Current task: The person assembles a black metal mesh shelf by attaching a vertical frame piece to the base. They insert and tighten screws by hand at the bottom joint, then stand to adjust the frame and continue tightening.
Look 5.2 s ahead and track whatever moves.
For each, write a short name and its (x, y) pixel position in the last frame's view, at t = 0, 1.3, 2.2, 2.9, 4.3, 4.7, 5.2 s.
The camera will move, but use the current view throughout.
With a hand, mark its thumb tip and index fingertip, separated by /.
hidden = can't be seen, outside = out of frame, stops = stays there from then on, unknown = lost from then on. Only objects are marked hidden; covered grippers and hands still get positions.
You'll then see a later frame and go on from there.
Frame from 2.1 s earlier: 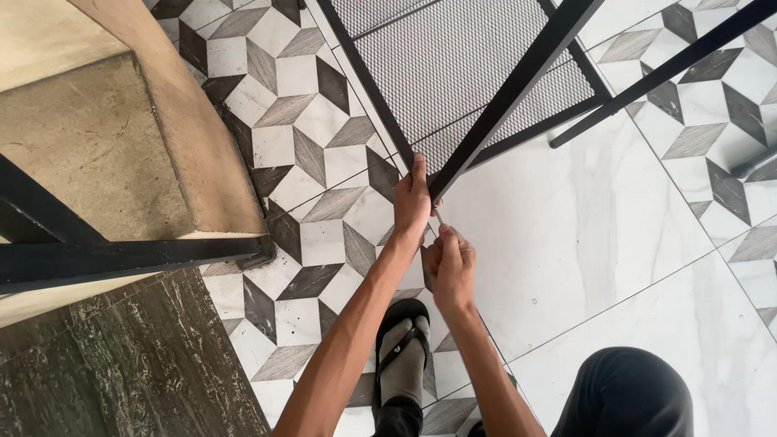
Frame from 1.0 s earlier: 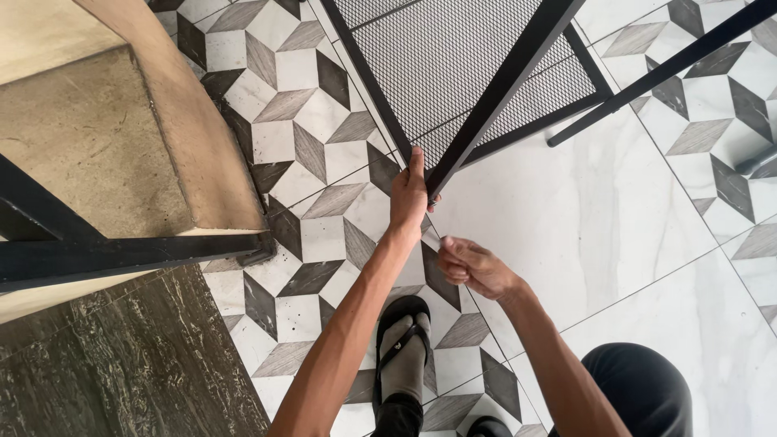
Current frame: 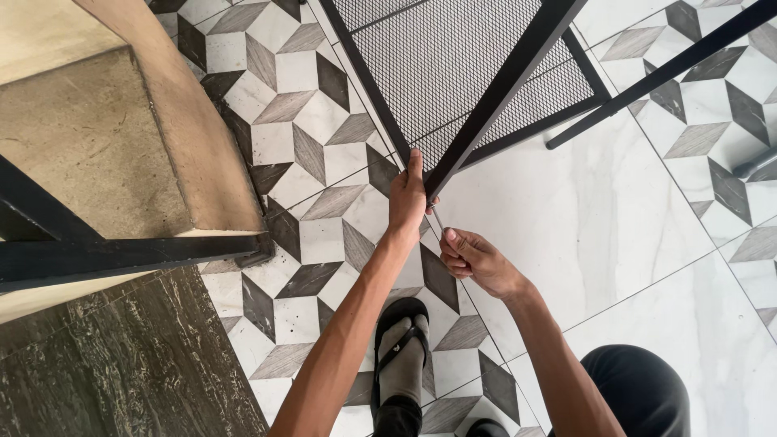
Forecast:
long black metal frame post: (503, 87) (509, 92) (504, 88) (507, 88) (438, 131) stops
silver hex key: (441, 225) (441, 219) (441, 215) (444, 220) (471, 209) (443, 203) (451, 201)
left hand: (414, 150)/(430, 187) (416, 153)/(432, 187) (418, 152)/(437, 187) (418, 150)/(436, 186) (421, 170)/(434, 192) (423, 181)/(433, 195) (429, 186)/(418, 196)
right hand: (451, 227)/(461, 256) (453, 221)/(449, 252) (454, 221)/(446, 249) (439, 231)/(451, 250) (465, 206)/(457, 241) (435, 212)/(440, 202) (441, 219)/(452, 206)

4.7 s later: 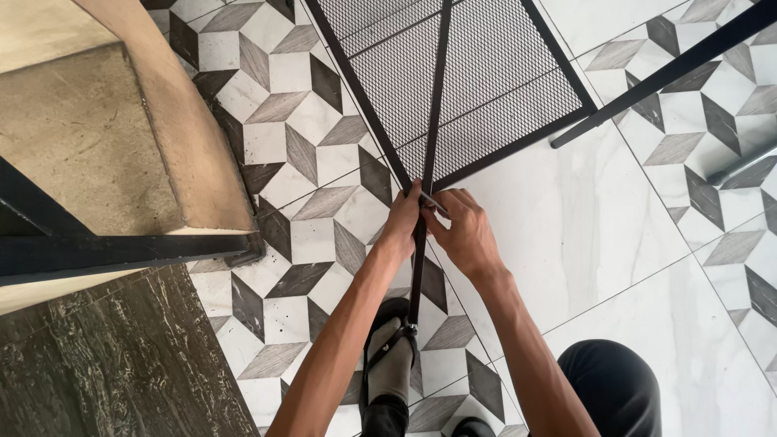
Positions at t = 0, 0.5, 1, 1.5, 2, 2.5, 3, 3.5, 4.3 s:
long black metal frame post: (432, 134) (437, 136) (433, 136) (432, 127) (435, 100) (445, 59) outside outside outside
silver hex key: (435, 204) (442, 202) (446, 210) (446, 200) (469, 136) hidden hidden hidden hidden
left hand: (415, 182)/(425, 196) (421, 188)/(410, 197) (420, 187)/(433, 201) (416, 183)/(431, 188) (413, 151)/(438, 164) unknown
right hand: (427, 212)/(432, 203) (433, 219)/(443, 207) (430, 227)/(436, 208) (427, 213)/(433, 200) (429, 160)/(443, 144) unknown

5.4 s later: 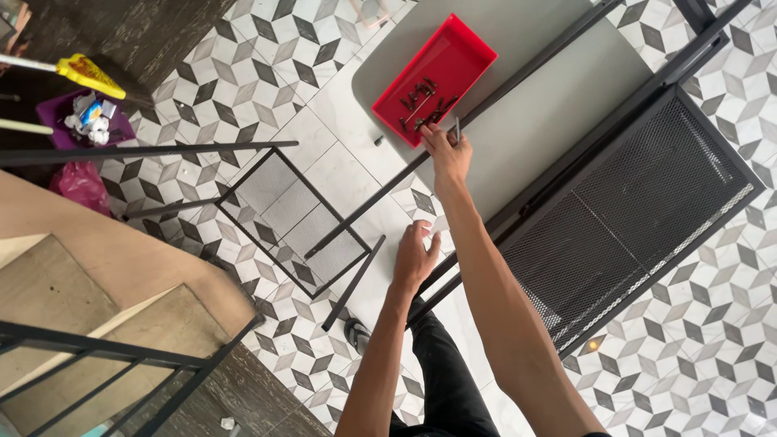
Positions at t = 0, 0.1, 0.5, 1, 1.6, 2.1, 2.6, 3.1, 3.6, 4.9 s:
black mesh shelf base with legs: (294, 222) (294, 222) (294, 222) (294, 222) (294, 222) (328, 232) (301, 260) (300, 325) (305, 332) (305, 332)
silver hex key: (458, 130) (458, 149) (424, 264) (416, 294) (418, 252) (415, 248) (384, 283) (375, 294) (384, 286) hidden
left hand: (439, 234)/(428, 225) (426, 236)/(417, 226) (388, 281)/(391, 275) (338, 357)/(339, 349) (377, 291)/(381, 284) (354, 266)/(362, 262) (310, 298)/(312, 289) (340, 314)/(336, 301) (364, 326)/(365, 311) (364, 326)/(363, 304)
right hand: (439, 128)/(446, 137) (440, 141)/(443, 148) (430, 267)/(413, 279) (402, 308)/(409, 303) (400, 266)/(415, 252) (403, 252)/(412, 253) (372, 289)/(381, 287) (364, 305)/(373, 300) (387, 286)/(387, 292) (380, 283)/(382, 292)

